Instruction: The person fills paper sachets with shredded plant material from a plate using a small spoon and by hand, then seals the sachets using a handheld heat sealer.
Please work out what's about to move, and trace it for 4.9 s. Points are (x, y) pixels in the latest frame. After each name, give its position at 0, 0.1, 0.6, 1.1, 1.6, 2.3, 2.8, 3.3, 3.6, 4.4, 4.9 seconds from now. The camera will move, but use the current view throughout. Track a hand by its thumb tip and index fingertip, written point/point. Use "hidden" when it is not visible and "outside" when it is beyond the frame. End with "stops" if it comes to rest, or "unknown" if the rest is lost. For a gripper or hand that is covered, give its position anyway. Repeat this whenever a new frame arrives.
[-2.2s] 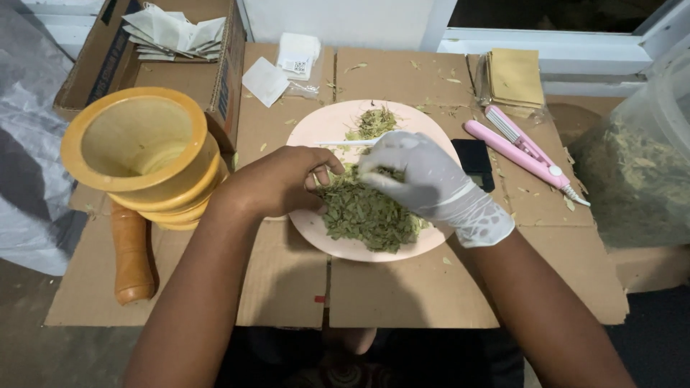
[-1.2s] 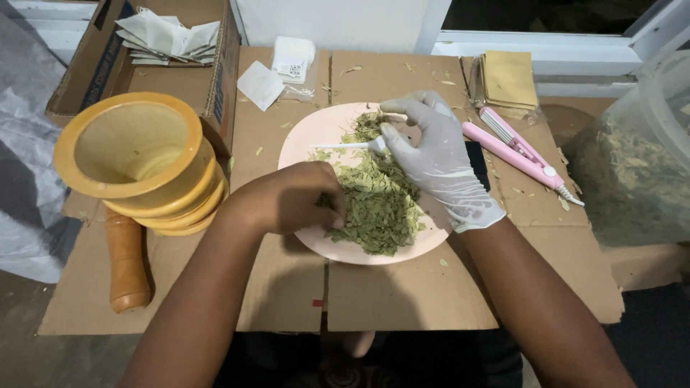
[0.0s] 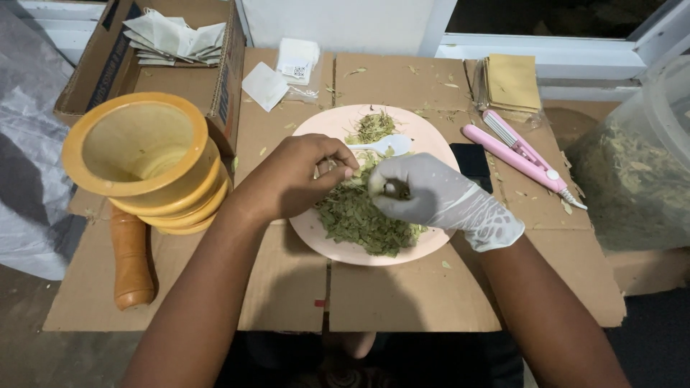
heap of shredded green leaves: (367, 212) (367, 212) (367, 212) (367, 212) (367, 212) (367, 212) (375, 206) (376, 202) (377, 199) (382, 204) (377, 192)
left hand: (346, 170)/(354, 168) (344, 169)/(352, 164) (355, 172)/(357, 165) (353, 166)/(354, 120) (346, 158)/(347, 102) (339, 228)/(346, 167) (333, 224)/(343, 186) (347, 225)/(359, 190) (345, 211)/(356, 185) (363, 242)/(370, 170) (362, 208)/(366, 175)
right hand: (372, 207)/(368, 199) (373, 199)/(369, 190) (375, 174)/(369, 168) (372, 167)/(362, 156) (374, 156)/(365, 148) (422, 215)/(406, 164) (416, 226)/(398, 171) (404, 224)/(392, 175) (401, 206)/(386, 179) (401, 248)/(375, 164) (381, 211)/(372, 171)

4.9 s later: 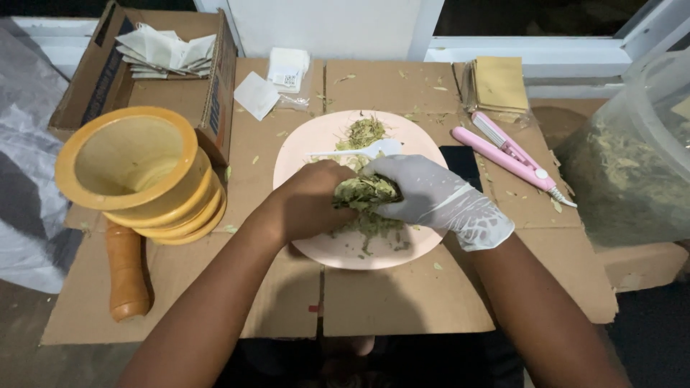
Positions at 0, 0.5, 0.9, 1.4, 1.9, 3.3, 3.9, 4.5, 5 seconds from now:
white plastic spoon: (358, 151) (358, 151) (358, 151) (358, 151) (358, 151) (358, 151) (358, 151) (343, 155) (344, 154)
white paper sachet: (257, 96) (257, 96) (257, 96) (257, 96) (257, 96) (254, 80) (314, 100) (318, 125) (314, 124)
left hand: (352, 213)/(356, 180) (350, 192)/(354, 171) (345, 221)/(352, 181) (324, 221)/(341, 189) (314, 140)/(314, 126) (300, 135)/(290, 125) (320, 130)/(298, 76) (319, 136)/(309, 127) (316, 136)/(312, 129)
right hand: (372, 215)/(362, 175) (377, 186)/(369, 165) (387, 204)/(370, 171) (404, 218)/(394, 183) (334, 142)/(325, 130) (277, 99)/(274, 88) (342, 98)/(341, 93) (340, 153)/(340, 153) (340, 160)/(349, 147)

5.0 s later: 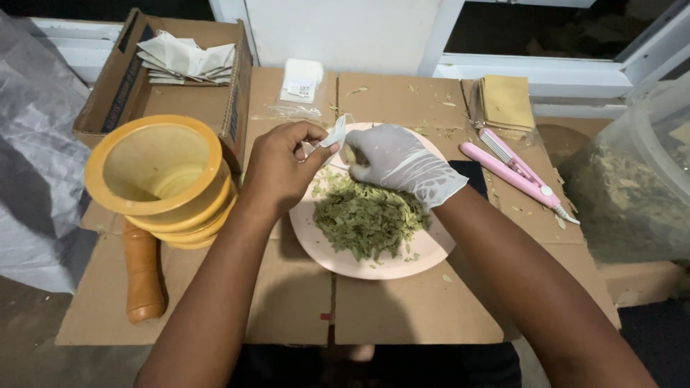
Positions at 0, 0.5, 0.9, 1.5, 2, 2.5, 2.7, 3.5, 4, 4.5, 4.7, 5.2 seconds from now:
white plastic spoon: (354, 165) (395, 164) (384, 166) (409, 142) (401, 141) (402, 138) (426, 132) (457, 139) (405, 136) (411, 128) (418, 125) (395, 136)
white paper sachet: (331, 137) (332, 141) (336, 144) (336, 144) (339, 146) (339, 146) (339, 146) (343, 149) (341, 147) (340, 147) (339, 145) (355, 138)
left hand: (332, 148)/(327, 141) (332, 147)/(334, 141) (333, 154)/(335, 145) (332, 151)/(336, 143) (334, 154)/(336, 146) (332, 153)/(335, 147) (334, 156)/(336, 146) (340, 156)/(339, 146) (340, 156)/(338, 151) (337, 154)/(335, 148) (336, 152)/(335, 148) (343, 146)/(350, 126)
right hand: (351, 171)/(359, 158) (387, 155)/(387, 140) (375, 177)/(378, 160) (398, 154)/(393, 139) (399, 146)/(403, 134) (404, 139)/(401, 132) (429, 134)/(426, 125) (462, 128)/(460, 127) (407, 137)/(410, 120) (418, 134)/(423, 119) (425, 130)/(431, 114) (400, 142)/(401, 127)

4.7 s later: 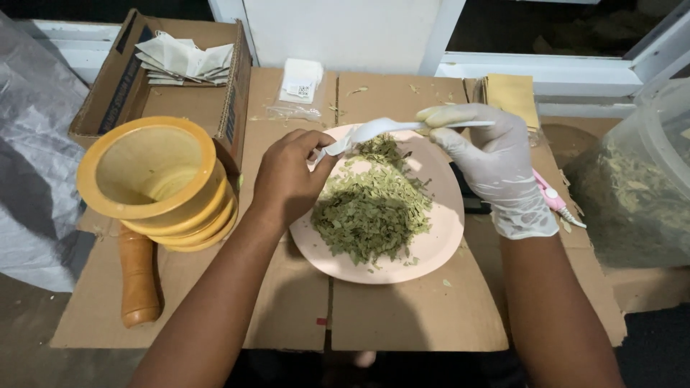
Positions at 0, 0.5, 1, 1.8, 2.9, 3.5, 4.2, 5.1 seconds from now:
white plastic spoon: (415, 126) (392, 137) (383, 156) (381, 160) (392, 145) (437, 125) (448, 128) (429, 152)
white paper sachet: (335, 147) (351, 139) (348, 163) (339, 170) (338, 162) (337, 158) (340, 146) (341, 157)
left hand: (333, 153)/(332, 150) (339, 147)/(346, 127) (375, 198)/(354, 116) (351, 195)/(356, 134) (345, 179)/(343, 135) (350, 177)/(343, 139) (353, 167)/(338, 126) (354, 177)/(341, 128)
right hand: (423, 131)/(429, 114) (397, 143)/(398, 128) (390, 150)/(371, 154) (398, 159)/(385, 154) (412, 142)/(415, 127) (462, 107)/(463, 111) (484, 114)/(490, 110) (447, 138)/(450, 131)

